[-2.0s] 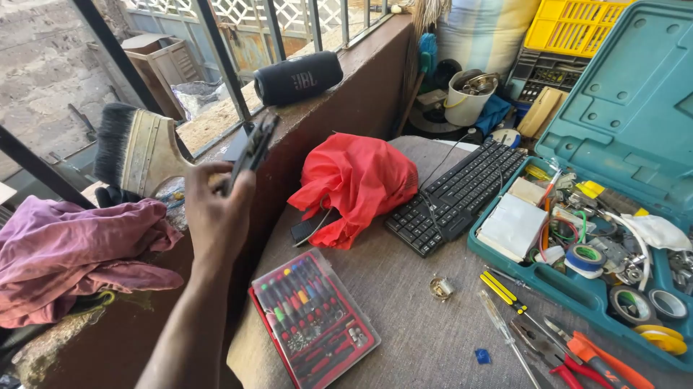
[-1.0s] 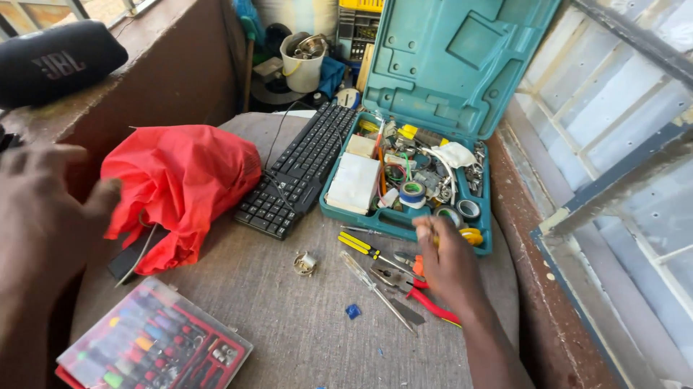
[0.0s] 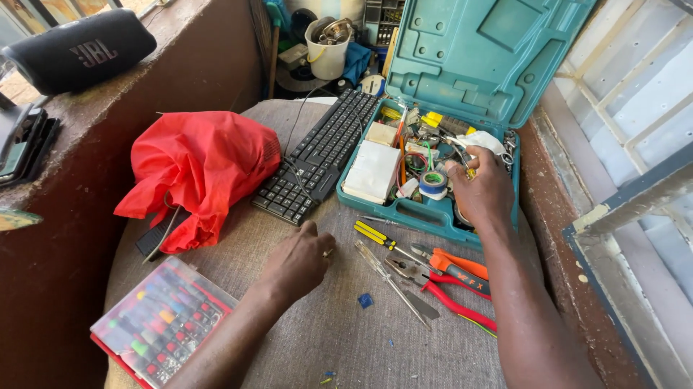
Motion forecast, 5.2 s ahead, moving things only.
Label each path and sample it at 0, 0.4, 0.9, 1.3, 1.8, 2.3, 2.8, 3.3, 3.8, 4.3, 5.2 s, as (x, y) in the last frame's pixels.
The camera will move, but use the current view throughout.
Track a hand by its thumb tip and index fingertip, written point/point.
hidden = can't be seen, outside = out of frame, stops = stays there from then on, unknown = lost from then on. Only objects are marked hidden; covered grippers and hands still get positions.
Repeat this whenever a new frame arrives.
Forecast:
small yellow screwdriver with red cap: (470, 170) (417, 246) (357, 289) (342, 302) (339, 301) (340, 316) (334, 322) (329, 328) (335, 327) (340, 323) (325, 341)
round beige lamp holder disc: (327, 252) (320, 280) (317, 307) (318, 308) (315, 309) (319, 309) (304, 319) (307, 326) (314, 325) (316, 319) (302, 334)
metal lamp holder socket: hidden hidden (295, 307) (291, 315) (285, 318) (292, 321) (285, 326) (289, 332) (294, 334) (294, 332) hidden
left hand: (324, 262)/(332, 251) (330, 283)/(325, 282) (298, 316)/(295, 300) (280, 321)/(288, 297) (274, 322)/(283, 305) (283, 330)/(287, 312) (271, 333)/(280, 315) (279, 337)/(284, 321) (288, 341)/(285, 339) (291, 347)/(287, 324) (302, 347)/(294, 321)
right hand: (454, 165)/(469, 151) (395, 239)/(393, 230) (336, 287)/(334, 280) (331, 308)/(319, 284) (320, 321)/(311, 289) (320, 326)/(314, 297) (299, 340)/(297, 306) (301, 343)/(287, 322) (310, 334)/(298, 316) (315, 332)/(301, 310) (291, 358)/(283, 318)

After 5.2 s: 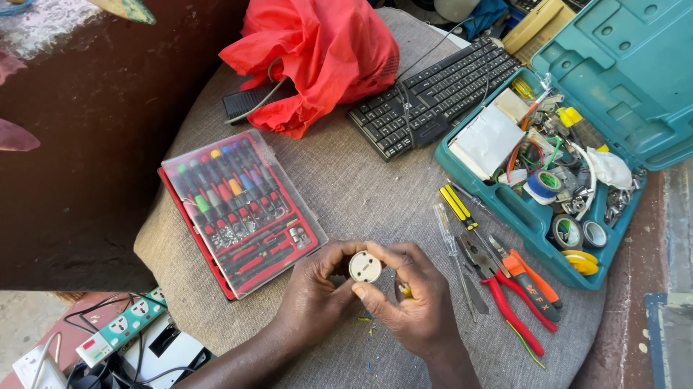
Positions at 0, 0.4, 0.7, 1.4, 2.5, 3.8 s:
small yellow screwdriver with red cap: (404, 289) (409, 294) (460, 289) (410, 292) (416, 289) (439, 279)
round beige lamp holder disc: (365, 267) (372, 272) (430, 266) (370, 272) (372, 270) (372, 267)
left hand: (374, 281)/(375, 254) (380, 278)/(379, 261) (378, 280)/(382, 256) (382, 280)/(369, 272) (381, 277)/(371, 269) (374, 278)/(373, 268)
right hand: (360, 287)/(368, 246) (362, 294)/(381, 244) (417, 285)/(436, 246) (353, 292)/(380, 256) (373, 294)/(392, 251) (392, 271)/(394, 263)

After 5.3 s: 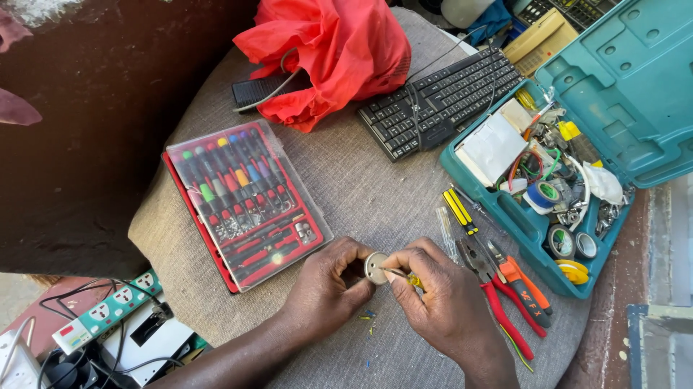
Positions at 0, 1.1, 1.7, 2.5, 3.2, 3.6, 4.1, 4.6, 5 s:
small yellow screwdriver with red cap: (415, 281) (444, 274) (428, 289) (409, 292) (417, 293) (406, 281) (410, 271) (408, 269) (449, 277)
round beige lamp holder disc: (377, 268) (370, 264) (370, 272) (368, 277) (392, 269) (381, 282) (379, 279) (381, 277) (385, 279)
metal lamp holder socket: hidden hidden hidden hidden (372, 283) (360, 277) (359, 276) (358, 276) hidden
left hand: (374, 278)/(378, 270) (370, 279)/(373, 265) (366, 290)/(387, 252) (375, 294)/(372, 213) (376, 298)/(384, 240) (370, 291)/(380, 280) (367, 287)/(388, 272) (383, 294)/(390, 260) (383, 299)/(394, 265)
right hand: (392, 277)/(389, 267) (430, 276)/(423, 245) (413, 284)/(403, 268) (380, 282)/(377, 272) (403, 271)/(396, 253) (394, 280)/(383, 265) (393, 275)/(387, 264) (395, 274)/(391, 265) (434, 287)/(438, 249)

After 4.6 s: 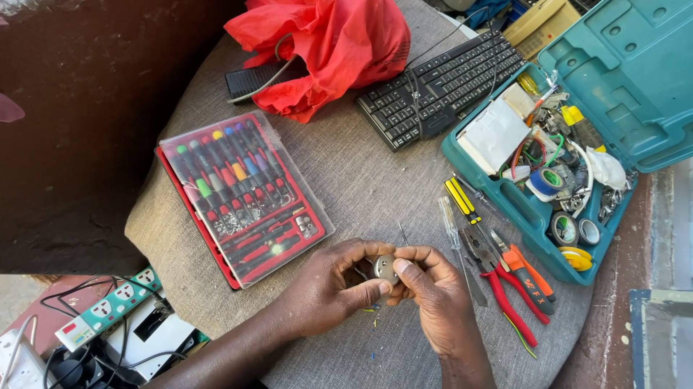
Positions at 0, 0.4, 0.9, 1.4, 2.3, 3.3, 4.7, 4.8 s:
small yellow screwdriver with red cap: (414, 260) (456, 267) (451, 266) (444, 263) (432, 257) (429, 256) (428, 287) (429, 286)
right hand: (401, 266)/(396, 257) (441, 279)/(445, 239) (435, 277)/(477, 236) (432, 274)/(463, 237) (429, 262)/(439, 223) (407, 255)/(433, 238) (394, 280)/(391, 268) (393, 277)/(389, 266)

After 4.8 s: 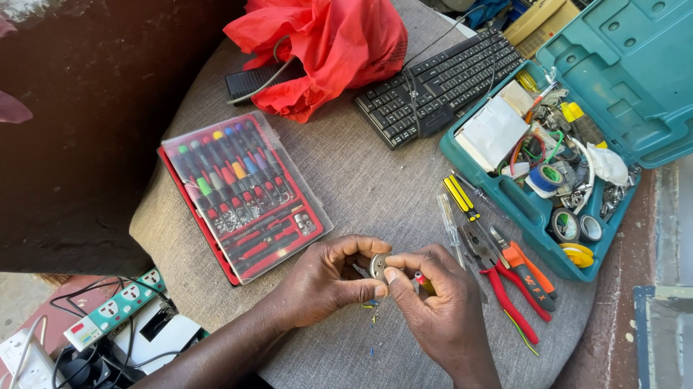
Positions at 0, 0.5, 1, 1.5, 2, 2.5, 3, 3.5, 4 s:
small yellow screwdriver with red cap: (424, 283) (411, 270) (416, 276) (410, 271) (409, 270) (437, 262) (423, 258) (422, 256) (414, 243)
left hand: (383, 292)/(390, 252) (385, 291)/(391, 255) (385, 289)/(390, 249) (384, 287)/(389, 249) (383, 284)/(390, 244) (376, 275)/(389, 238) stops
right hand: (389, 274)/(385, 263) (385, 268)/(386, 267) (391, 267)/(385, 256) (386, 267)/(385, 262) (384, 263)/(384, 256) (450, 264)/(428, 252) (428, 258)/(420, 249) (416, 253)/(419, 242) (411, 248)/(422, 207)

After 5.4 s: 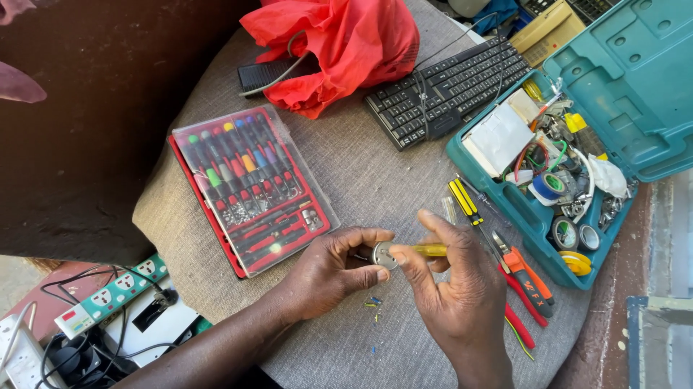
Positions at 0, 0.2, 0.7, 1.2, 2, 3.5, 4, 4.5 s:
small yellow screwdriver with red cap: (429, 251) (426, 253) (437, 258) (462, 202) (451, 256) (447, 256) (441, 261) (441, 258)
right hand: (395, 256)/(423, 215) (406, 252)/(418, 215) (437, 265)/(442, 214) (451, 197)/(437, 187) (414, 254)/(414, 250) (452, 254)/(433, 243) (447, 256)/(434, 251) (449, 259)/(437, 240)

